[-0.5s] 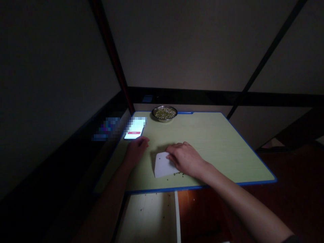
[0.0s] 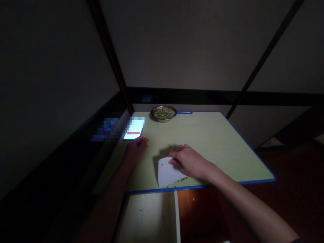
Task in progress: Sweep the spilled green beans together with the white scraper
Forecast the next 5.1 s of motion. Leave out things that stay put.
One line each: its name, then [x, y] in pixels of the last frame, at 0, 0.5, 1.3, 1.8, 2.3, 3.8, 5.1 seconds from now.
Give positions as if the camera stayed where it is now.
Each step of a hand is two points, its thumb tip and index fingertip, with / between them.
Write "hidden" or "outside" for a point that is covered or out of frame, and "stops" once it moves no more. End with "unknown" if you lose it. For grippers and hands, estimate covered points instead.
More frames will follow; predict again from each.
white plastic scraper: [170, 171] [178, 172] [189, 172] [191, 173] [205, 158] [199, 151] [173, 156]
spilled green beans: [179, 181] [182, 184] [188, 186] [190, 188] [186, 165] [186, 165] [182, 173]
right hand: [172, 163]/[171, 163] [179, 162]/[179, 163] [190, 163]/[189, 165] [193, 163]/[190, 165] [208, 151]/[206, 150] [203, 143]/[204, 141] [176, 149]/[177, 149]

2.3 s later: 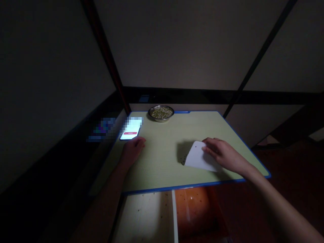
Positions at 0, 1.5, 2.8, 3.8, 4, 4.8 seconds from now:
white plastic scraper: [201, 157] [196, 150] [170, 156] stops
spilled green beans: [183, 161] [183, 161] [178, 172] stops
right hand: [205, 150]/[203, 149] [200, 142]/[201, 140] [173, 148]/[174, 149] stops

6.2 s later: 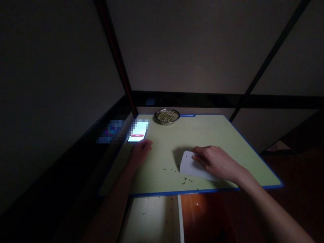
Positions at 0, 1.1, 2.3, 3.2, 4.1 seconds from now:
white plastic scraper: [194, 166] [181, 162] [177, 172] [147, 171] [170, 174]
spilled green beans: [186, 178] [186, 179] [186, 185] [180, 187] [185, 187]
left hand: [151, 144]/[152, 145] [151, 144]/[152, 146] [151, 144]/[152, 145] [142, 139]/[145, 140] [145, 140]/[146, 142]
right hand: [197, 157]/[197, 159] [184, 153]/[184, 153] [179, 163]/[179, 163] [149, 163]/[145, 162] [169, 168]/[168, 169]

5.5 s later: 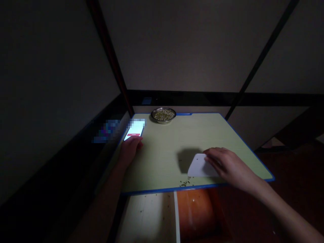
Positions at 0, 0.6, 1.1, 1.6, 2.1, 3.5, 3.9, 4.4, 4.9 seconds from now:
white plastic scraper: [202, 166] [208, 175] [204, 172] [200, 166] [200, 155] [193, 153] [194, 165] [193, 171] [198, 172]
right hand: [208, 159]/[204, 160] [214, 170]/[212, 173] [210, 165]/[206, 168] [206, 160]/[202, 159] [206, 151]/[202, 147] [200, 149]/[196, 144] [202, 159]/[196, 154] [200, 162]/[193, 159] [204, 164]/[197, 161]

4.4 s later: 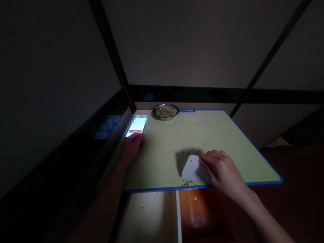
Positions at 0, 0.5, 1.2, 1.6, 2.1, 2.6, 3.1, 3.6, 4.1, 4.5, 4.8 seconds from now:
white plastic scraper: [196, 170] [201, 172] [198, 164] [190, 165] [190, 172] [196, 174] [213, 160] [200, 164] [189, 156] [177, 154] [171, 159]
spilled green beans: [188, 183] [188, 183] [189, 183] [189, 183] [190, 186] [190, 191] [201, 157] stops
right hand: [203, 162]/[197, 158] [208, 164]/[200, 160] [206, 158]/[199, 154] [196, 158]/[190, 156] [191, 161]/[187, 163] [196, 163]/[191, 163] [218, 152]/[213, 148] [206, 155]/[201, 153] [194, 145]/[193, 145] [179, 142]/[180, 145] [171, 146]/[171, 148]

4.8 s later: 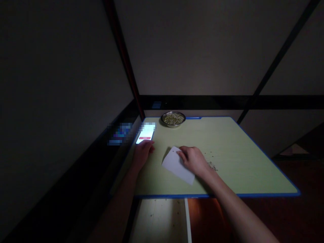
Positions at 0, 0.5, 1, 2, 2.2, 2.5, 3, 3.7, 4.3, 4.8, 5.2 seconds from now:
white plastic scraper: [179, 165] [170, 177] [168, 180] [177, 171] [188, 166] [193, 165] [172, 142] [184, 148] [210, 152] [202, 161] [193, 164]
spilled green beans: [212, 165] [212, 165] [212, 165] [212, 165] [212, 165] [212, 165] [212, 165] [212, 165] [216, 166] [221, 168] [220, 165]
left hand: [153, 143]/[153, 146] [153, 143]/[154, 144] [153, 143]/[154, 144] [153, 143]/[154, 144] [161, 143]/[164, 143] [184, 157]/[184, 149] [167, 145]/[167, 137] [181, 145]/[182, 141] [205, 148]/[206, 145] [198, 157]/[199, 155] [189, 161]/[191, 159]
right hand: [179, 152]/[179, 155] [166, 165]/[168, 166] [163, 169]/[162, 170] [179, 161]/[175, 161] [193, 159]/[181, 152] [192, 156]/[193, 153] [244, 160]/[244, 155] [245, 165]/[246, 162] stops

